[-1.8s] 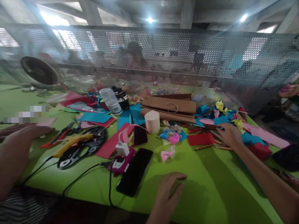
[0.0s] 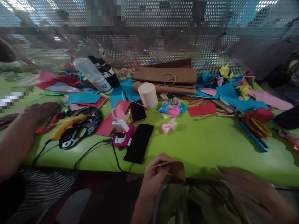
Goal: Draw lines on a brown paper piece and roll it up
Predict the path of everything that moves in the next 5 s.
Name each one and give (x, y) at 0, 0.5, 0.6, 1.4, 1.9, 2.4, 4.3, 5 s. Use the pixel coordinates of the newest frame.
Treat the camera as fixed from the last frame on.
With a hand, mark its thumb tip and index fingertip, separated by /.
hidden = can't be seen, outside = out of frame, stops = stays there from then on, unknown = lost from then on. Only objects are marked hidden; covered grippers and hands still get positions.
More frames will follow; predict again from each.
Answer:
small brown paper piece: (175, 169) (176, 164) (179, 160) (214, 143) (217, 136) (213, 140) (202, 135) (202, 132)
small clear bag of light pink clay: (169, 126) (169, 126) (169, 126) (169, 126) (169, 126) (169, 126) (169, 126) (183, 123)
left hand: (169, 164)/(171, 164) (170, 161)/(171, 157) (174, 157)/(175, 151) (192, 144)/(194, 145) (209, 146)/(208, 129) (206, 139)/(206, 147) (236, 175)/(234, 143) (188, 127)/(187, 123)

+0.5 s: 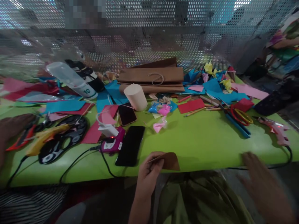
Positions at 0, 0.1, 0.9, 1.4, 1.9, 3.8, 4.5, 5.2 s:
small brown paper piece: (168, 161) (171, 156) (202, 136) (204, 129) (201, 133) (188, 130) (191, 127) (193, 128)
small clear bag of light pink clay: (160, 125) (160, 125) (160, 125) (160, 125) (160, 125) (160, 125) (173, 121) (182, 122)
left hand: (162, 159)/(163, 155) (165, 154)/(167, 148) (183, 140)/(184, 140) (198, 139)/(195, 123) (195, 133)/(195, 141) (221, 161)/(217, 133) (177, 124)/(176, 120) (186, 128)/(183, 125)

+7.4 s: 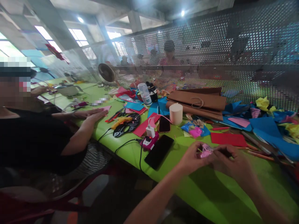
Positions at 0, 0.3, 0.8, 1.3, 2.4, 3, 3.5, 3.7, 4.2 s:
small brown paper piece: (217, 162) (216, 162) (215, 161) (217, 159) (219, 162) (221, 166) (216, 167) stops
yellow pencil: (231, 148) (231, 148) (231, 148) (231, 148) (231, 148) (231, 148) (234, 154) (233, 154) (234, 152)
small clear bag of light pink clay: (206, 152) (205, 156) (204, 158) (200, 153) (183, 134) stops
left hand: (214, 158)/(208, 149) (208, 151)/(205, 150) (208, 152)/(206, 151) (201, 141)/(198, 143) (212, 155)/(215, 147) (219, 189)/(220, 175) (215, 188)/(217, 172) (215, 182)/(218, 170) (215, 181)/(220, 169)
right hand: (215, 152)/(214, 152) (214, 153)/(213, 155) (212, 154)/(211, 156) (217, 149)/(214, 145) (253, 160)/(264, 169) (248, 153)/(242, 146) (236, 154)/(232, 153) (235, 153)/(231, 152) (239, 154)/(232, 150)

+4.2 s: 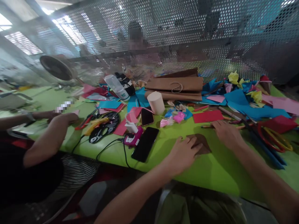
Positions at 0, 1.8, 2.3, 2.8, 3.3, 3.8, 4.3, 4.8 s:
yellow pencil: (213, 126) (225, 126) (222, 132) (221, 131) (222, 133) (223, 134) (221, 135) (221, 138)
left hand: (200, 155)/(203, 145) (202, 160)/(201, 146) (201, 160)/(200, 146) (201, 162)/(200, 145) (201, 161)/(200, 145) stops
right hand: (217, 127)/(212, 125) (218, 126)/(219, 126) (213, 133)/(215, 135) (212, 131)/(215, 135) (213, 133)/(215, 137) (213, 134)/(217, 140) (212, 136)/(216, 144) (212, 142)/(218, 148)

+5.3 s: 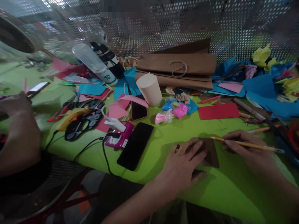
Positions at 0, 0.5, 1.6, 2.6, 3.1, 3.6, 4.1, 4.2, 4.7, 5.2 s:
yellow pencil: (246, 144) (243, 145) (245, 159) (241, 145) (244, 156) (246, 148) (239, 144) (240, 145) (240, 159) (239, 145)
left hand: (207, 174)/(206, 152) (208, 175)/(207, 152) (204, 168)/(206, 151) (200, 162)/(204, 147) (191, 157)/(202, 151) (190, 157)/(201, 150) (189, 158)/(202, 150) (189, 158)/(201, 150) (192, 157)/(202, 150) (192, 156)/(199, 149)
right hand: (224, 140)/(225, 140) (222, 140)/(222, 141) (222, 158)/(229, 166) (221, 140)/(223, 144) (220, 154)/(225, 162) (223, 144)/(225, 148) (218, 139)/(220, 142) (219, 140)/(221, 144) (217, 158)/(224, 166) (218, 140)/(220, 143)

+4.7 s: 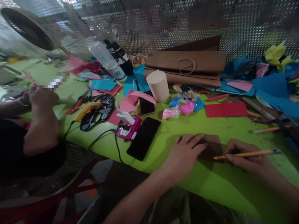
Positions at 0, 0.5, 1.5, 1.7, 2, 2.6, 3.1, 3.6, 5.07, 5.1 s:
yellow pencil: (247, 155) (246, 142) (244, 154) (244, 155) (246, 143) (239, 143) (241, 154) (242, 142) (244, 146) (244, 145)
right hand: (223, 153)/(229, 161) (225, 136)/(226, 140) (222, 152)/(226, 160) (223, 152)/(228, 161) (224, 138)/(226, 141) (220, 137)/(222, 141) (219, 152)/(224, 159) (221, 137)/(223, 139) (223, 142)/(224, 145) (223, 140)/(224, 142)

